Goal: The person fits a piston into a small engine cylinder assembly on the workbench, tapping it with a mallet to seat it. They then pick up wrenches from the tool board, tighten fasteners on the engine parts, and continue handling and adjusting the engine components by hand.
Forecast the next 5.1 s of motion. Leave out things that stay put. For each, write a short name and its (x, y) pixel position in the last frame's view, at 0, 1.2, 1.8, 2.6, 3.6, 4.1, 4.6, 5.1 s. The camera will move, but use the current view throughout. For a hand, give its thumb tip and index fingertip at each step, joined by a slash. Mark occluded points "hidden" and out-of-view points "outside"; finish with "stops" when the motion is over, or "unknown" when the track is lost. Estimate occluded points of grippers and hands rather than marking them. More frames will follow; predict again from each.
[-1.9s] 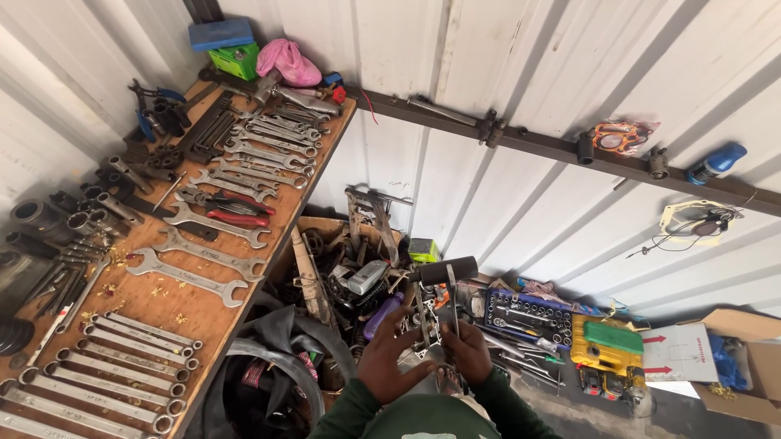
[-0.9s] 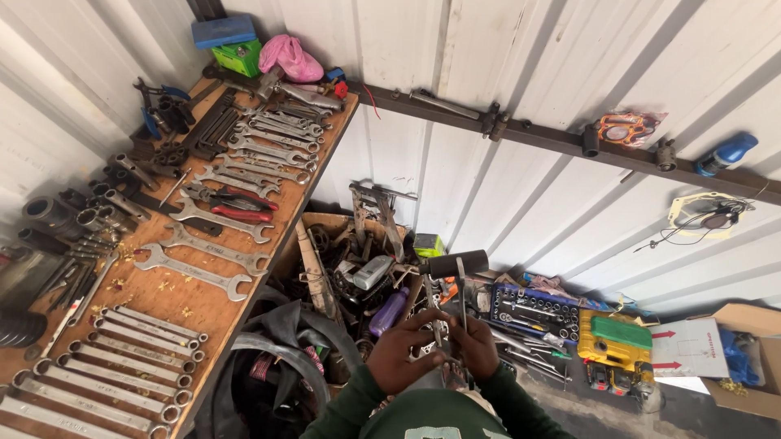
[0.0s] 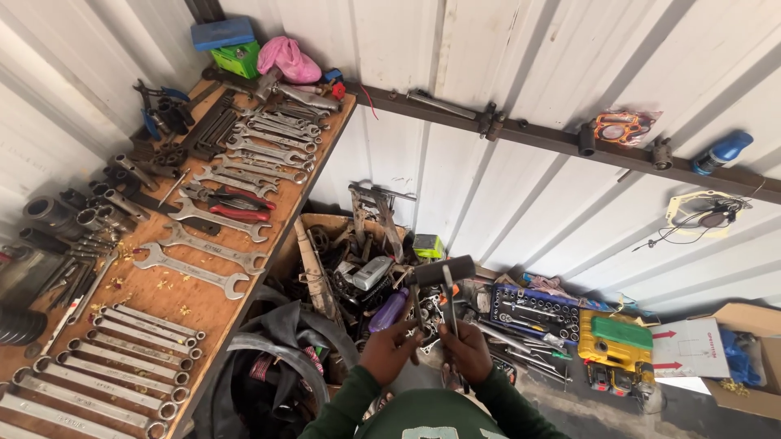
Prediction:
black cylindrical puller tool: (442, 271) (426, 291) (452, 267) (437, 267) (414, 257) (421, 263) (427, 262) (428, 282)
large open-end wrench: (450, 301) (440, 321) (458, 299) (446, 302) (421, 284) (428, 288) (432, 288) (439, 303)
left hand: (420, 337)/(417, 321) (394, 293)/(372, 248) (426, 356)/(428, 329) (414, 294)/(423, 297) (389, 271)/(395, 283) (391, 274)/(403, 296) (395, 274)/(405, 296) (393, 282)/(408, 310)
right hand: (441, 329)/(444, 343) (435, 351)/(443, 362) (448, 326)/(451, 341) (440, 326)/(441, 340) (428, 295)/(425, 329) (433, 307)/(428, 336) (432, 306)/(426, 331) (443, 311)/(455, 319)

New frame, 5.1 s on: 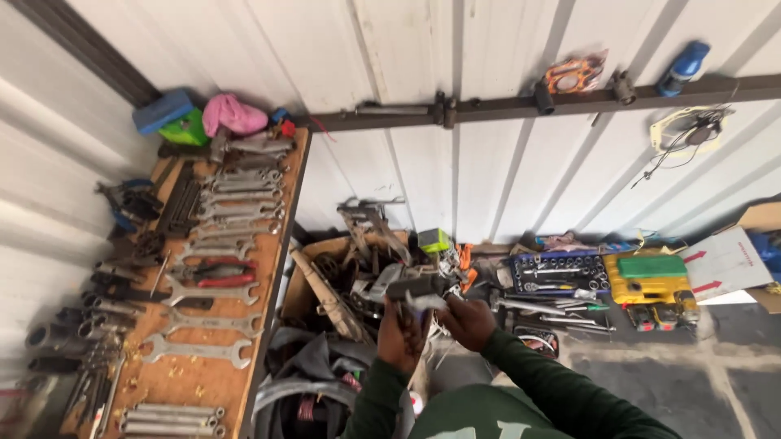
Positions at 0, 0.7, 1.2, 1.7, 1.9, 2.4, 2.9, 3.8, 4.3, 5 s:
black cylindrical puller tool: (416, 287) (423, 273) (415, 278) (431, 268) (437, 264) (440, 261) (456, 245) (467, 227) (432, 261) (362, 361)
large open-end wrench: (433, 304) (441, 296) (434, 304) (445, 295) (451, 293) (454, 288) (467, 274) (484, 256) (462, 278) (278, 219)
left hand: (382, 297)/(404, 320) (380, 323)/(392, 294) (365, 293)/(360, 264) (364, 309)/(372, 265) (379, 293)/(350, 253) (400, 293)/(398, 263) (390, 289)/(389, 238) (439, 255)/(434, 239) (404, 275)/(415, 267) (332, 384)/(353, 376)
right hand: (438, 312)/(453, 315) (439, 304)/(448, 312) (433, 318)/(442, 328) (443, 310)/(455, 325) (446, 311)/(459, 328) (451, 308)/(457, 325) (465, 293)/(471, 311) (487, 273)/(504, 287) (474, 298)/(493, 307) (295, 231)/(293, 209)

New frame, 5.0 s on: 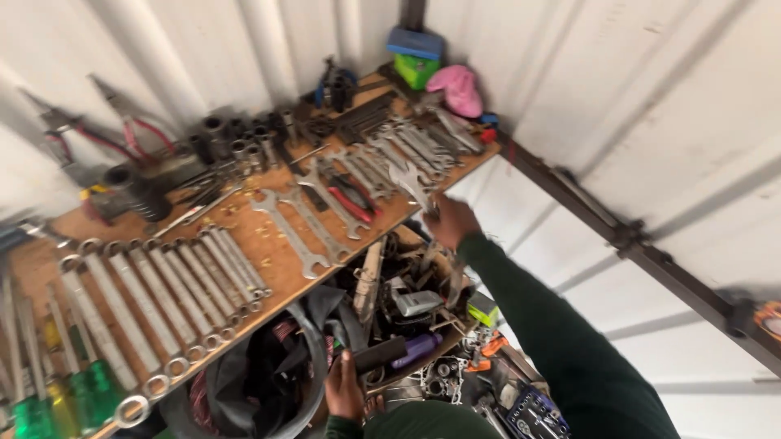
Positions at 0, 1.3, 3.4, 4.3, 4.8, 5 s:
black cylindrical puller tool: (378, 355) (569, 398) outside outside stops
large open-end wrench: (419, 195) (349, 178) stops
silver cylindrical puller with cross handle: outside outside outside outside outside (701, 370)
left hand: (344, 351)/(360, 359) (550, 380)/(544, 377) unknown
right hand: (423, 215)/(434, 197) (535, 413)/(536, 397) outside outside/(778, 351) outside (727, 386)/(693, 388)

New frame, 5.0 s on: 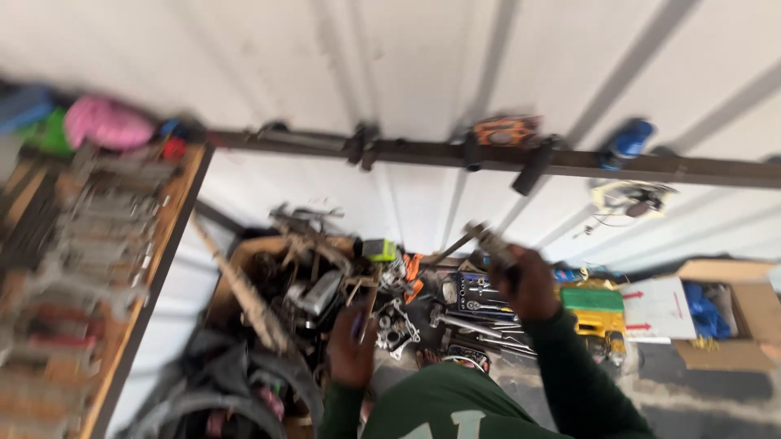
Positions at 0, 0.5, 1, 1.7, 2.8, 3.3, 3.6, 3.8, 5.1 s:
large open-end wrench: (88, 288) (88, 288) (88, 288) (88, 288) (88, 288) (88, 288) (88, 288) (88, 288) (107, 288)
silver cylindrical puller with cross handle: (493, 246) (394, 334) (335, 365) outside outside outside outside outside outside
medium open-end wrench: hidden (72, 337) (72, 337) (72, 337) outside outside outside outside outside
red and black handled pliers: (59, 330) (59, 330) (59, 330) (59, 330) (59, 330) (53, 334) (38, 337) (41, 339) (2, 366)
left hand: (374, 320)/(364, 305) (361, 326)/(379, 316) (290, 371)/(310, 353) outside/(190, 434) outside outside outside outside outside
right hand: (520, 245)/(500, 263) (402, 318)/(401, 355) (343, 370)/(337, 351) (211, 393)/(223, 389) (88, 368)/(79, 351) (91, 361)/(81, 339) (90, 368)/(74, 337) (94, 375)/(92, 343) (149, 319)/(137, 278)

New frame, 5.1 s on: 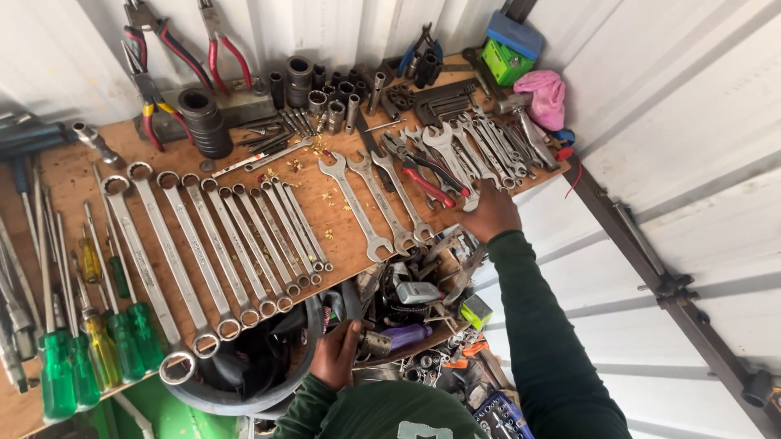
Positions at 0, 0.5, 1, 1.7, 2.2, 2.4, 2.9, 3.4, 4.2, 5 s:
large open-end wrench: (454, 165) (415, 177) (325, 200) (331, 209) stops
silver cylindrical puller with cross handle: (375, 344) (379, 340) (368, 348) (368, 345) (373, 342) (374, 344) (394, 342) (447, 365) (508, 403) (413, 349)
medium open-end wrench: (402, 194) (402, 194) (402, 194) (402, 194) (399, 176) (404, 185) (437, 300) (533, 352) (639, 423) (493, 282)
left hand: (356, 323)/(367, 326) (361, 322)/(371, 324) (350, 331)/(359, 332) (351, 326)/(361, 330) (354, 325)/(366, 326) (354, 326)/(363, 326) (373, 313)/(388, 318) (447, 345)/(449, 341) (509, 384)/(514, 376) (404, 327)/(414, 321)
right hand: (453, 214)/(477, 182) (430, 210)/(436, 208) (335, 234)/(344, 205) (410, 185)/(420, 183) (399, 199)/(413, 194) (395, 208)/(420, 199) (465, 330)/(461, 316) (535, 361)/(521, 348) (587, 393)/(577, 378) (475, 312)/(466, 307)

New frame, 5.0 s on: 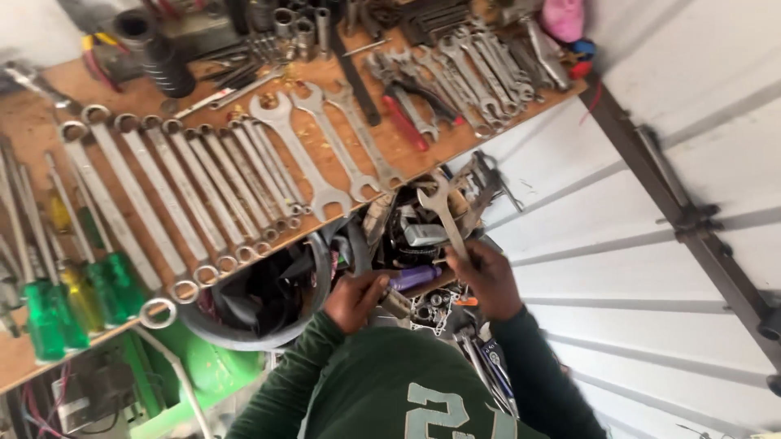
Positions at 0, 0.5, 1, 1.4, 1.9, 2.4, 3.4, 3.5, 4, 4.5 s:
large open-end wrench: (299, 155) (299, 155) (299, 155) (299, 155) (299, 155) (287, 160) (414, 294) (407, 304) (487, 325) (547, 378)
silver cylindrical puller with cross handle: (394, 302) (367, 311) (365, 310) (361, 314) (354, 315) (360, 312) (359, 267) (367, 255) (474, 274) (531, 323)
medium open-end wrench: (448, 222) (377, 126) stops
left hand: (383, 280)/(395, 274) (350, 288)/(363, 278) (345, 290)/(359, 281) (340, 291)/(353, 282) (334, 292)/(349, 284) (342, 293)/(355, 284) (332, 267)/(351, 270) (343, 258)/(359, 249) (450, 280)/(461, 263) (518, 331)/(518, 312)
right hand: (455, 261)/(447, 257) (390, 155)/(391, 124) (381, 148)/(388, 132) (344, 164)/(360, 159) (338, 163)/(355, 159) (307, 193)/(317, 177) (425, 318)/(419, 312) (426, 329)/(423, 316) (482, 342)/(478, 334) (540, 400)/(533, 399)

